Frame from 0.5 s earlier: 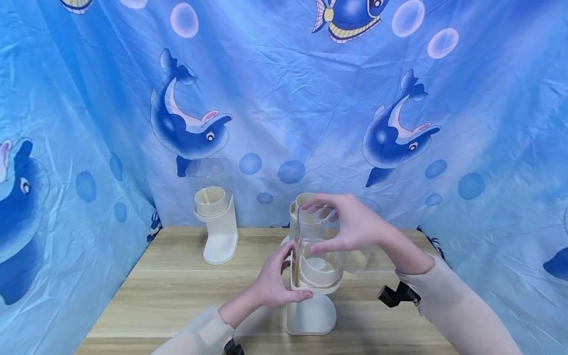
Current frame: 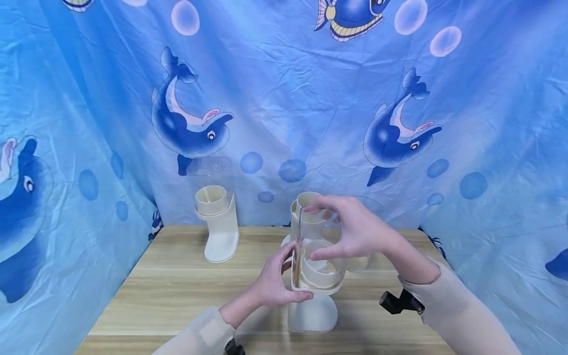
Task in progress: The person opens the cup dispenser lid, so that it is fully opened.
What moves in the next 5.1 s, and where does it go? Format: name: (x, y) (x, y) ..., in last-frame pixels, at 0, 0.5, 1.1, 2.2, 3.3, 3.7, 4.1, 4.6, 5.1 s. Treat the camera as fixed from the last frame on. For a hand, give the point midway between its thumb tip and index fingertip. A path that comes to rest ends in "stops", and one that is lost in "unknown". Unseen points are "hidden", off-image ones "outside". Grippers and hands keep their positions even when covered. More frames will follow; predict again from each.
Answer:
clear plastic dispenser lid: (322, 246) (322, 243) (325, 237) (424, 193) (412, 222) (403, 236) (400, 242) stops
right hand: (302, 236) (303, 231) (307, 226) (430, 153) (418, 194) (408, 210) (401, 219) stops

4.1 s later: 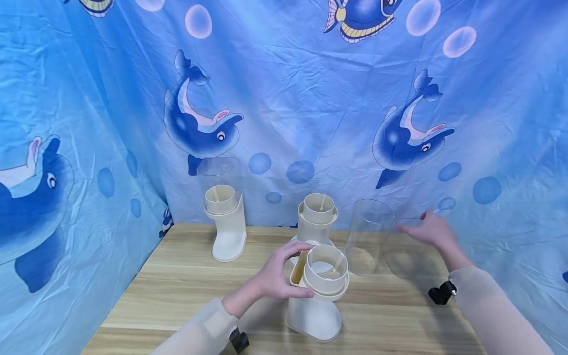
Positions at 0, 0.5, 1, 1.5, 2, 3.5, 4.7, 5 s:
cream cup dispenser base: (319, 292) (318, 295) (317, 297) (316, 296) (315, 295) (315, 296) (310, 294) (306, 292)

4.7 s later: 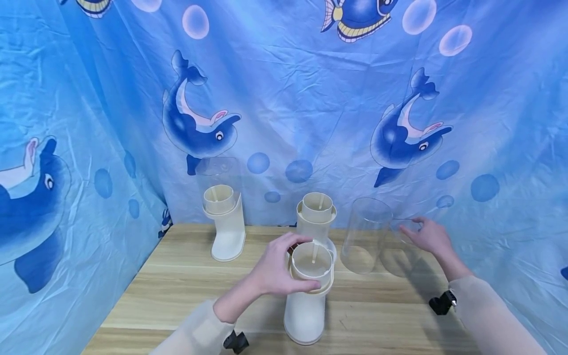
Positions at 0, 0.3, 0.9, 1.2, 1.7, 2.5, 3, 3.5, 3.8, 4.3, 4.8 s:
cream cup dispenser base: (308, 293) (304, 291) (273, 256) (269, 246) (268, 229) stops
left hand: (312, 265) (308, 263) (272, 226) (265, 217) (266, 203) (262, 193) (220, 170) (189, 190) (199, 201) (205, 199) (203, 196)
right hand: (406, 225) (411, 226) (412, 228) (412, 228) (412, 228) (414, 226) (411, 183) (338, 155) (283, 151) (220, 164) (212, 178)

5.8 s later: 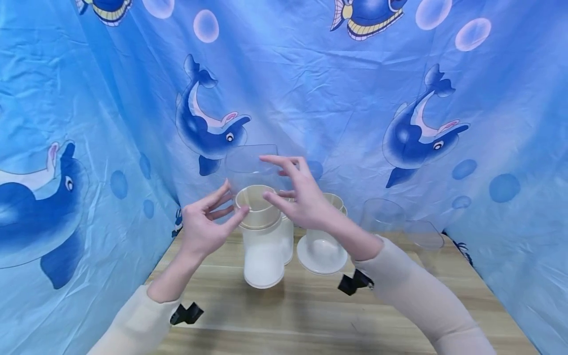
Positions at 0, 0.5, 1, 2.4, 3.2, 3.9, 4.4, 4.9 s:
cream cup dispenser base: (262, 237) (309, 251) (328, 271) (327, 287) stops
clear plastic dispenser lid: (255, 181) (310, 193) (333, 219) (332, 241) (332, 241) (333, 241) (337, 243) (337, 246)
left hand: (232, 196) (286, 209) (308, 234) (305, 241) (310, 251) (310, 254) (316, 257) (315, 257)
right hand: (257, 176) (318, 192) (345, 222) (344, 245) (352, 236) (360, 228) (363, 232) (359, 235)

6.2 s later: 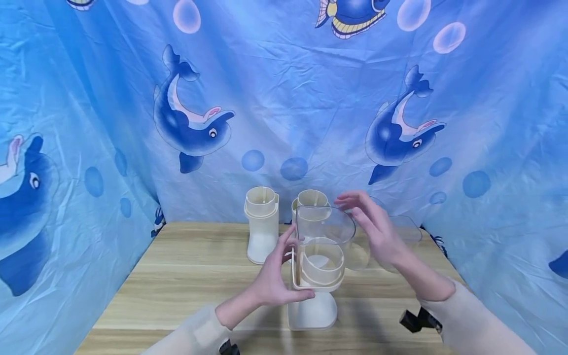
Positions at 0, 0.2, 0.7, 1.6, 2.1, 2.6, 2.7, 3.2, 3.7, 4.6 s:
clear plastic dispenser lid: (323, 244) (323, 244) (321, 242) (322, 240) (323, 241) (324, 240) (325, 239) (323, 238) (325, 236) (364, 215)
left hand: (299, 261) (300, 260) (299, 258) (300, 253) (302, 251) (302, 252) (302, 251) (300, 250) (301, 251) (310, 266)
right hand: (340, 206) (309, 217) (300, 234) (303, 232) (304, 233) (305, 232) (305, 229) (303, 230) (307, 226) (349, 195)

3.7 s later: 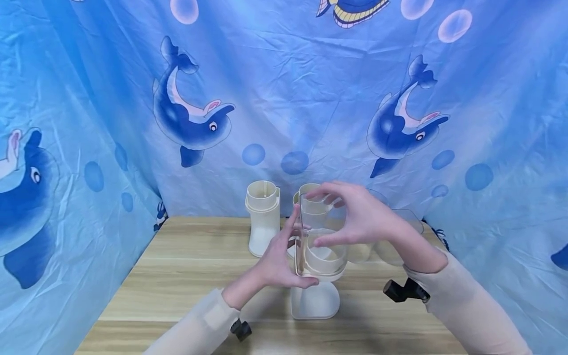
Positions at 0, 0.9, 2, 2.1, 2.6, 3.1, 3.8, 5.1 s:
cream cup dispenser base: (318, 275) (317, 275) (312, 278) (312, 278) (308, 280) (306, 281) (303, 281) (299, 285)
clear plastic dispenser lid: (326, 231) (366, 210) (392, 204) (396, 203) (412, 199) (422, 195) (430, 193) (447, 203)
left hand: (302, 245) (311, 260) (312, 252) (315, 253) (313, 252) (311, 253) (309, 253) (307, 259)
right hand: (307, 221) (350, 189) (383, 179) (387, 177) (414, 167) (428, 163) (441, 158) (464, 173)

